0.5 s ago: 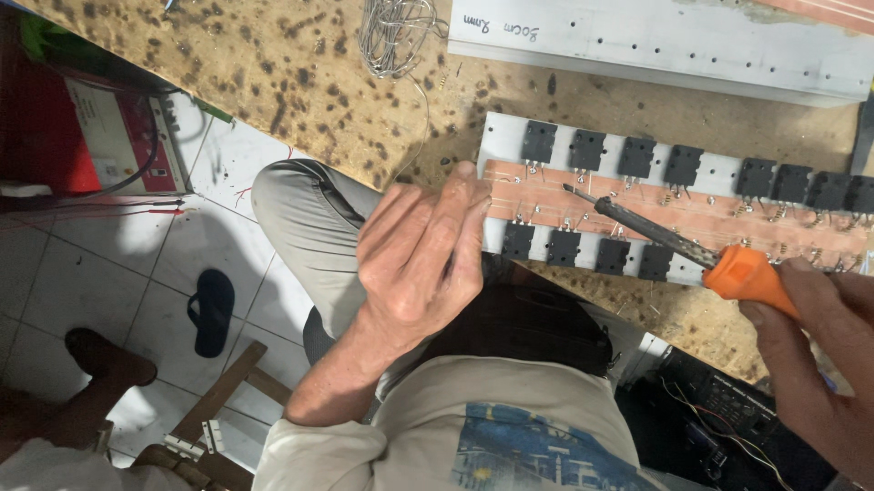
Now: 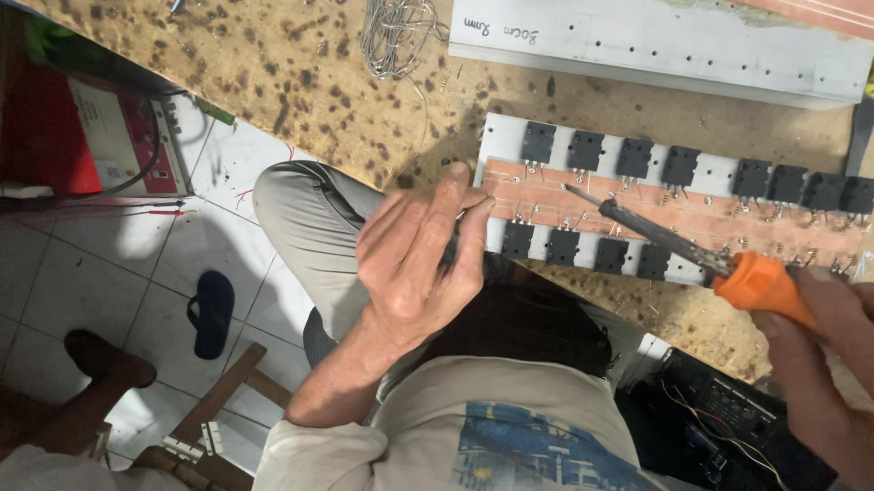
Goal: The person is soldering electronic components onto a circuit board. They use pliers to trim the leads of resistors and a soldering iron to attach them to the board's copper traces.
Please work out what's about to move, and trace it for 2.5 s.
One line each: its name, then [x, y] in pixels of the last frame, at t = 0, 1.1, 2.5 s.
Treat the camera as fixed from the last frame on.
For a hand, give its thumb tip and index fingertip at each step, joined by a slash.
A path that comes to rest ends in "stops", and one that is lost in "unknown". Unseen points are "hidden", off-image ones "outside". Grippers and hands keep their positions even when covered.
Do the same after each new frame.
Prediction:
orange-handled soldering iron: [731, 273] [674, 247] [705, 269]
thin solder wire: [481, 203] [483, 203] [485, 227]
left hand: [487, 193]/[459, 170] [487, 189]/[470, 173] [488, 222]/[475, 197]
right hand: [775, 353]/[789, 288] [712, 291]/[735, 248] [744, 327]/[769, 265]

